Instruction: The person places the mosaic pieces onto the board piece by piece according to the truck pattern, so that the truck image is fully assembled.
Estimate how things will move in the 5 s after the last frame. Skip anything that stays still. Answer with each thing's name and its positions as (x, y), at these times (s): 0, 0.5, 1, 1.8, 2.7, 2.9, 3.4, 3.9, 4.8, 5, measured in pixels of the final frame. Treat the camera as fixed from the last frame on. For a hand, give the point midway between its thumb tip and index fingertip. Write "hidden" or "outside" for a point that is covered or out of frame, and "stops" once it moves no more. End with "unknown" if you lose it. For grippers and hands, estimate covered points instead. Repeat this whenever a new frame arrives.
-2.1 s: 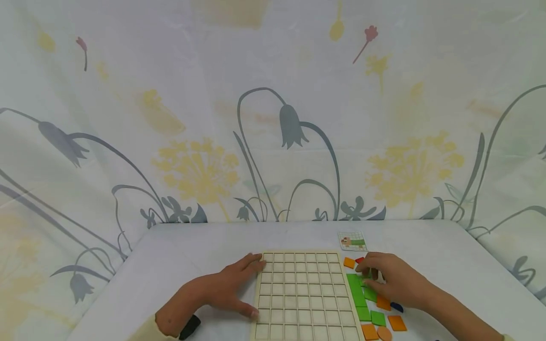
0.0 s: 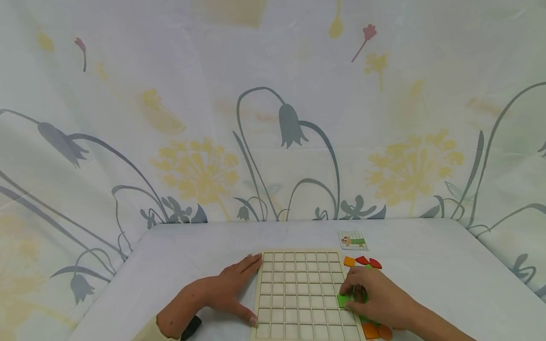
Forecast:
green square tile: (354, 280) (354, 280) (356, 282) (341, 286) stops
green square tile: (357, 291) (357, 291) (357, 291) (357, 291) (357, 291) (359, 294) (361, 292) (337, 291) (331, 300) (331, 301)
right hand: (342, 300) (352, 278) (354, 281) (342, 280) (356, 292) (357, 293) (356, 291) (337, 287) (331, 296) (332, 297)

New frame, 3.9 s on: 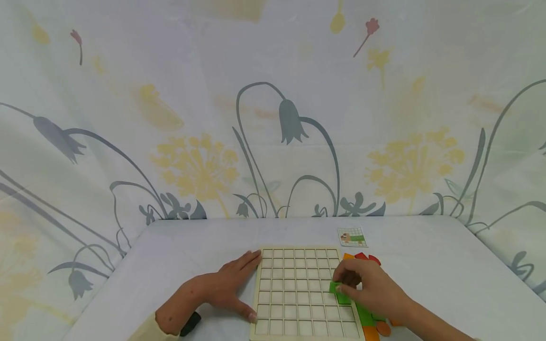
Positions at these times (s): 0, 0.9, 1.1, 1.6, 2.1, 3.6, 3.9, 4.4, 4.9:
green square tile: (336, 288) (330, 297) stops
green square tile: (361, 302) (361, 302) (361, 302) (361, 302) (363, 298) (328, 284) stops
right hand: (336, 284) (330, 293) (331, 294) (358, 296) (358, 298) (326, 280) (329, 280) (357, 302) (362, 313)

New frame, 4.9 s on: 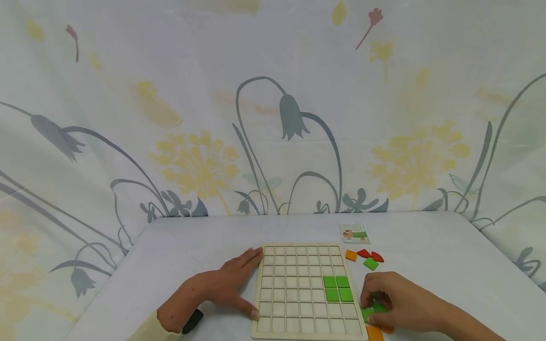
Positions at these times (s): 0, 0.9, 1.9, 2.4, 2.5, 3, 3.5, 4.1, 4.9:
green square tile: (369, 314) (355, 294) (319, 295) stops
green square tile: (381, 309) (381, 309) (381, 309) (381, 309) (381, 309) (381, 309) (380, 313) (342, 282) (318, 281)
right hand: (365, 311) (353, 294) (317, 290) (337, 293) (347, 295) (378, 307) (381, 307) (343, 279) (318, 275)

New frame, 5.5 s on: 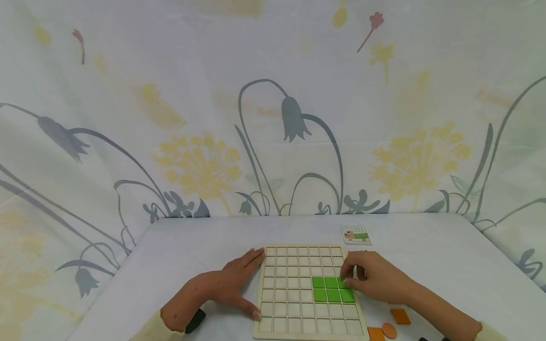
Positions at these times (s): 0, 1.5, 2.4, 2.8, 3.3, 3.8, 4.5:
green square tile: hidden (330, 281) (307, 295) stops
right hand: (343, 278) (327, 278) (306, 289) (312, 282) (362, 264) (369, 263) (359, 264)

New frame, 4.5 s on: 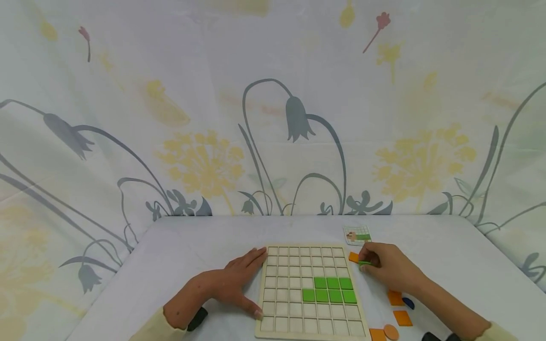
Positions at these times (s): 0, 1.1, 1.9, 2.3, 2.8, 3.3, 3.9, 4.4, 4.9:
green square tile: (364, 263) (306, 279) stops
orange square tile: (354, 258) (354, 258) (354, 258) (354, 258) (353, 256) (334, 251) (297, 283) (294, 294) (295, 295)
right hand: (361, 265) (305, 274) (323, 259) (351, 249) (354, 255) (335, 249) (300, 278) (296, 288) (308, 285)

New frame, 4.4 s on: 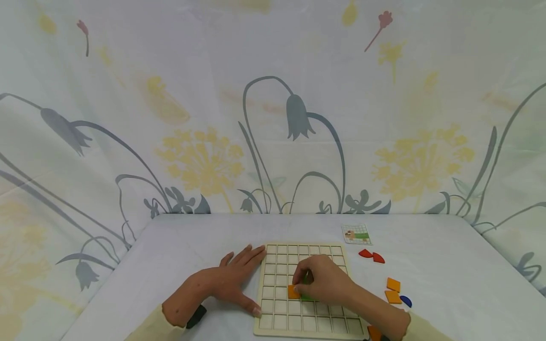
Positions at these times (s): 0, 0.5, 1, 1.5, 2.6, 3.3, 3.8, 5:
orange square tile: (375, 333) (375, 333) (375, 333) (376, 332) (365, 300) (334, 291) (288, 287) (281, 292)
right hand: (295, 286) (307, 284) (356, 307) (374, 326) (365, 300) (333, 289) (293, 284) (353, 272)

